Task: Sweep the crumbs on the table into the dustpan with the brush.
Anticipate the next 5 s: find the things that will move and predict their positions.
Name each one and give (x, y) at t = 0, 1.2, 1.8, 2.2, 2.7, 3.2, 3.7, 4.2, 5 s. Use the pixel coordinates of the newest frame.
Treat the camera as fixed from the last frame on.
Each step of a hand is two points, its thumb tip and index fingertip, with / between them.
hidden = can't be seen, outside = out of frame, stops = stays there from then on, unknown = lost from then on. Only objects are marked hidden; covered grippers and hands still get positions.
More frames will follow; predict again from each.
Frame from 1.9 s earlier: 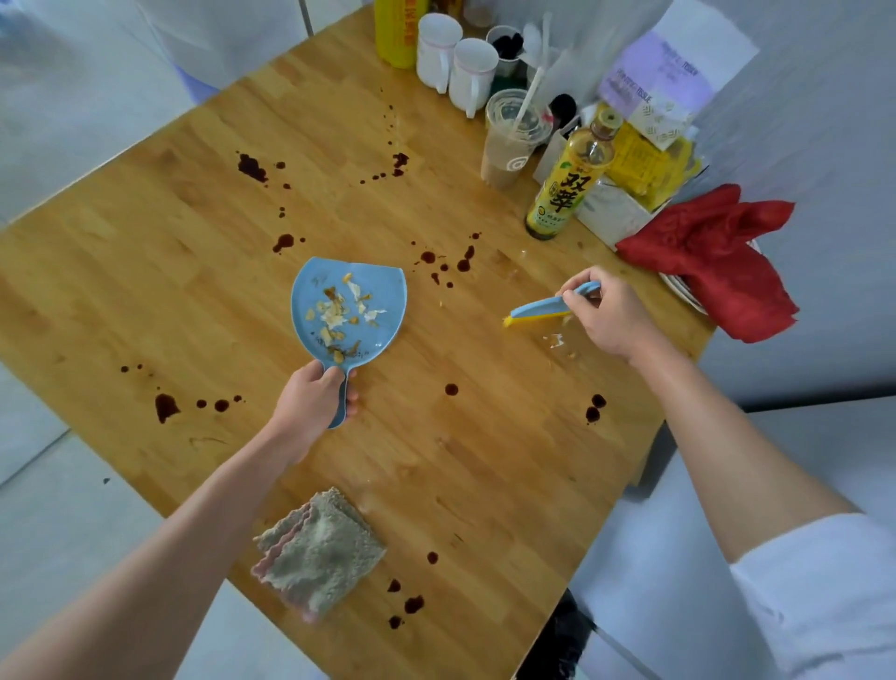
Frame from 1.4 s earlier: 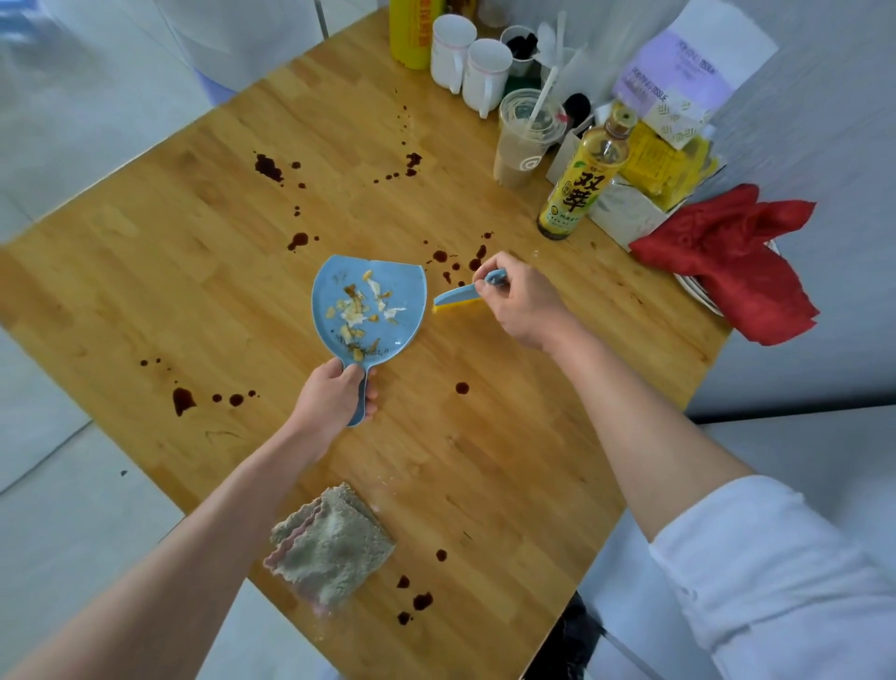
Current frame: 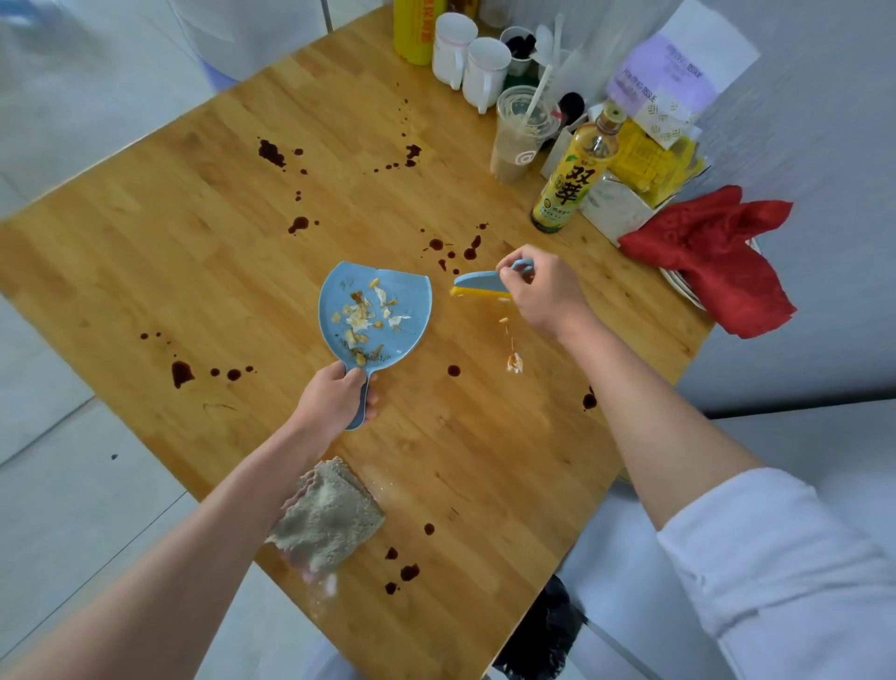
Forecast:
blue dustpan: (374, 317) (413, 407) (395, 502) (512, 606) (570, 643) (599, 649) (587, 659) (566, 590) (566, 586)
blue hand brush with yellow bristles: (483, 283) (579, 346) (543, 446) (558, 429) (575, 409) (539, 478) (545, 525) (561, 498) (583, 520)
small pile of food crumbs: (514, 360) (514, 360) (514, 360) (514, 360) (514, 360) (514, 360) (533, 440) (563, 535) (575, 607)
left hand: (356, 370)/(373, 381) (392, 465)/(411, 475) (377, 567)/(396, 580) outside outside outside outside (576, 672)/(577, 642) (575, 670)/(579, 656)
right hand: (507, 265)/(499, 271) (613, 328)/(603, 331) (572, 424)/(564, 429) (579, 413)/(568, 410) (604, 396)/(588, 389) (563, 456)/(548, 455) (574, 509)/(559, 510) (580, 480)/(566, 478) (608, 492)/(593, 496)

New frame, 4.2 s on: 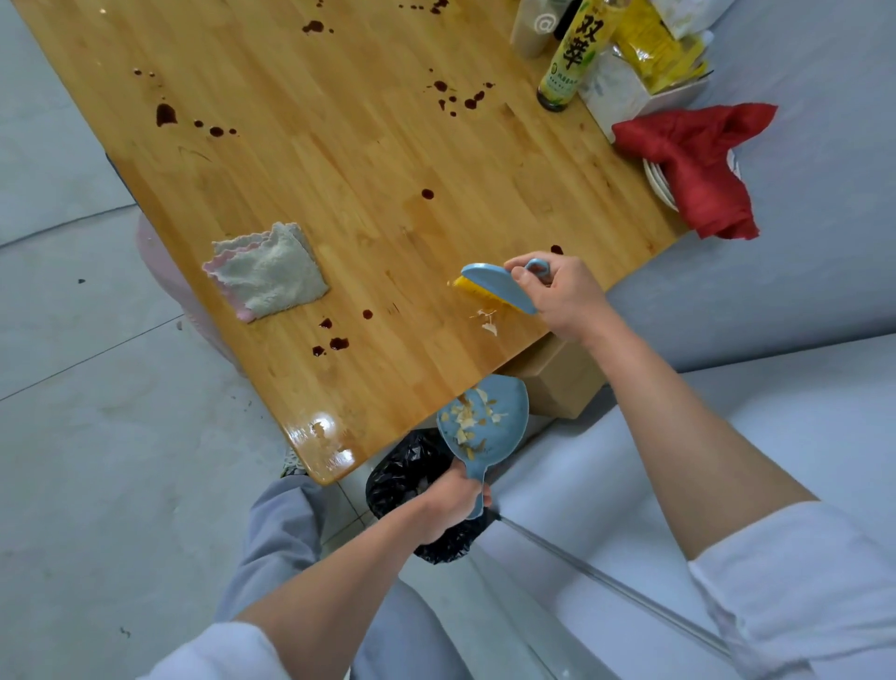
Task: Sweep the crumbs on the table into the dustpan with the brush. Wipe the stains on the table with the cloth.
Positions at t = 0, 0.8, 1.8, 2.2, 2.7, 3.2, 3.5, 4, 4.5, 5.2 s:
blue dustpan: (483, 421) (484, 416) (474, 422) (476, 419) (510, 447) (461, 272) (401, 223) (410, 249) (438, 358) (423, 357)
blue hand brush with yellow bristles: (496, 286) (510, 301) (502, 369) (506, 358) (558, 342) (483, 282) (404, 231) (410, 245) (436, 358) (424, 355)
small pile of food crumbs: (489, 322) (484, 388) (474, 409) (472, 409) (515, 445) hidden hidden hidden hidden hidden
left hand: (473, 485)/(481, 468) (472, 483)/(480, 477) (458, 482)/(467, 481) (459, 480)/(467, 477) (493, 508)/(497, 509) (432, 329)/(451, 362) (348, 255)/(354, 295) (323, 298)/(327, 307) (357, 370)/(354, 375) (286, 260)/(277, 234)
right hand: (516, 267)/(504, 269) (538, 275)/(524, 277) (527, 348)/(516, 357) (533, 343)/(523, 347) (602, 325)/(585, 332) (439, 338)/(445, 304) (314, 287)/(353, 230) (379, 273)/(401, 296) (390, 388)/(391, 385) (423, 386)/(419, 404)

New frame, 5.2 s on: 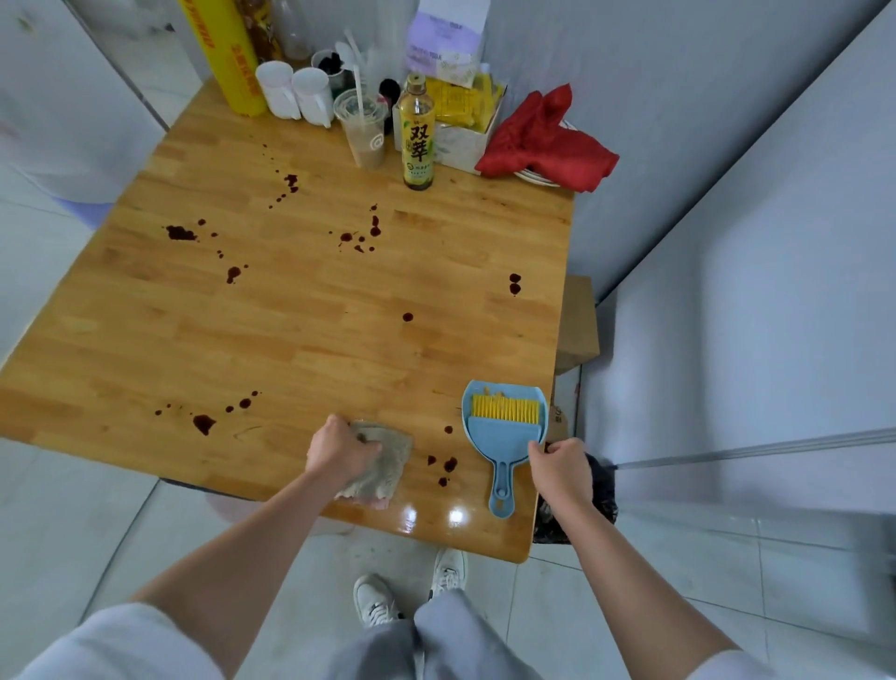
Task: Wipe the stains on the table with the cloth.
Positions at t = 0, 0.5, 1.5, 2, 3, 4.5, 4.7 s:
grey and pink cloth: (375, 463) (287, 425) outside outside (255, 166) (324, 177) (299, 146)
left hand: (375, 446)/(352, 435) (260, 402)/(267, 403) outside outside (200, 139)/(226, 129) (203, 132)/(235, 113) (204, 133)/(236, 117)
right hand: (531, 446)/(540, 459) (276, 416)/(309, 414) outside outside (251, 155)/(240, 157) (315, 164)/(314, 165) (286, 147)/(275, 138)

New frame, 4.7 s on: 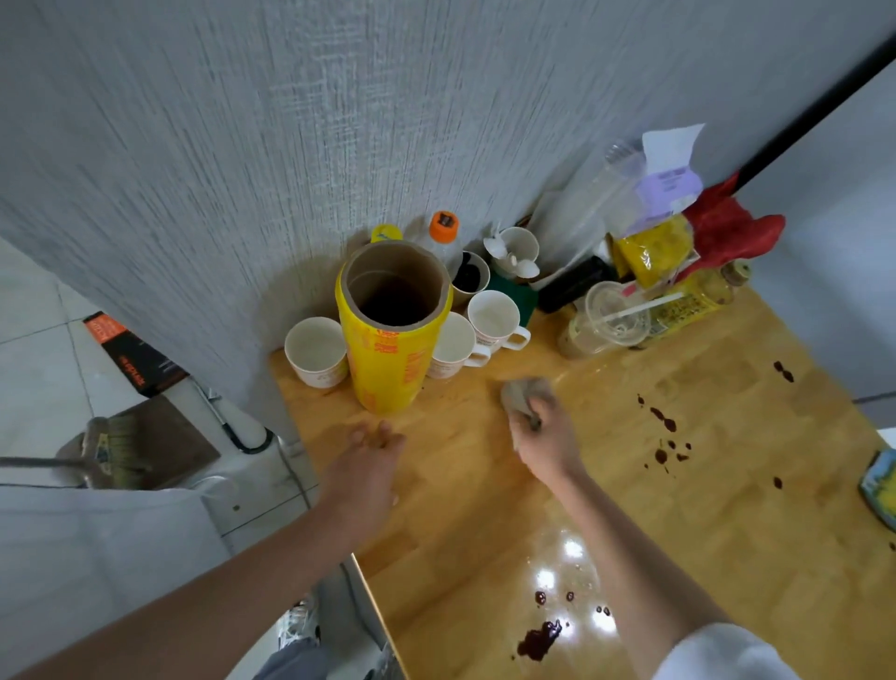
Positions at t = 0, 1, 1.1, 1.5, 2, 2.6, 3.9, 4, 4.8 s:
grey and pink cloth: (524, 400) (545, 370) (542, 357) (540, 408) (477, 430) (450, 403) (476, 477) (438, 477) (354, 424)
yellow roll of cling film: (391, 331) (391, 331) (391, 331) (391, 331) (391, 331) (373, 329) (405, 354) stops
left hand: (398, 485)/(405, 425) (399, 486)/(407, 423) (398, 485)/(406, 422) (400, 489)/(405, 429) (380, 394)/(298, 321) (407, 345)/(344, 213) (405, 396)/(379, 234) (347, 384)/(339, 266) (344, 363)/(316, 313)
right hand: (515, 415)/(510, 418) (547, 381)/(546, 367) (544, 366)/(543, 353) (537, 412)/(534, 408) (477, 445)/(473, 445) (449, 415)/(446, 404) (478, 494)/(472, 476) (436, 500)/(434, 480) (301, 443)/(291, 407)

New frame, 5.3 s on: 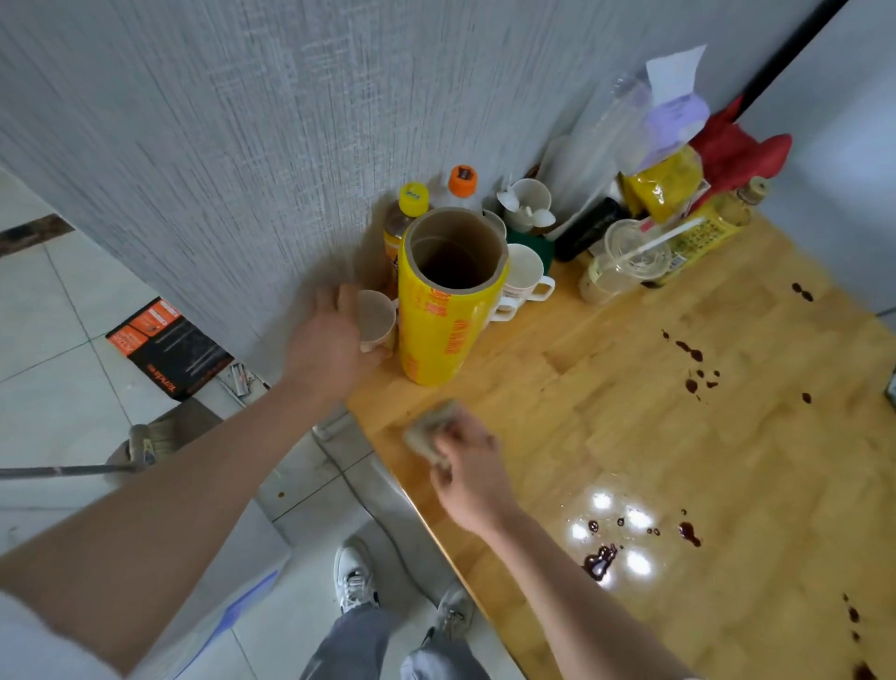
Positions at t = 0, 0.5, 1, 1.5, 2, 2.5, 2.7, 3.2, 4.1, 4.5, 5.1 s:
grey and pink cloth: (433, 432) (492, 482) (502, 504) (491, 520) (502, 535) (531, 550) (723, 516) (725, 507) (566, 639) (535, 586) (616, 667)
left hand: (389, 356)/(351, 303) (469, 437)/(490, 402) (462, 436)/(488, 404) (458, 441)/(489, 409) (464, 454)/(489, 407) (485, 464)/(492, 407) (484, 473)/(494, 407) (542, 486)/(557, 444) (542, 489)/(583, 456) (542, 493)/(575, 458) (578, 534)/(577, 462)
right hand: (441, 461)/(429, 439) (510, 502)/(493, 489) (517, 534)/(504, 523) (507, 548)/(491, 533) (511, 571)/(498, 557) (541, 591)/(526, 574) (724, 534)/(717, 527) (730, 535)/(720, 517) (573, 672)/(555, 659) (547, 608)/(539, 601) outside

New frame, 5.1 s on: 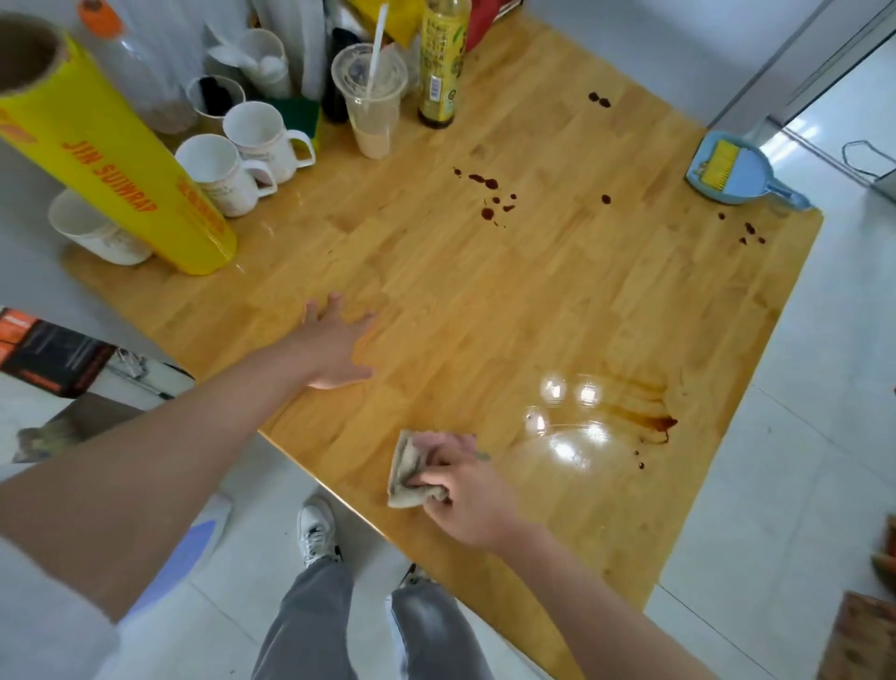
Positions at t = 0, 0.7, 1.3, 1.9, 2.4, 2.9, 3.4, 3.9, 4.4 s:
grey and pink cloth: (419, 468) (590, 438) (625, 491) (571, 520) (534, 637) (557, 629) (562, 509) (578, 440) (604, 441)
left hand: (375, 369)/(372, 308) (371, 347)/(370, 309) (380, 382)/(371, 308) (454, 405)/(463, 345) (512, 444)/(508, 356) (516, 443)/(512, 353) (512, 444)/(507, 352) (509, 440)/(509, 353) (514, 445)/(516, 353)
right hand: (426, 495)/(412, 491) (589, 460)/(580, 443) (604, 511)/(602, 497) (553, 545)/(543, 526) (551, 677)/(530, 670) (576, 671)/(555, 658) (577, 541)/(557, 525) (593, 474)/(572, 456) (622, 459)/(602, 452)

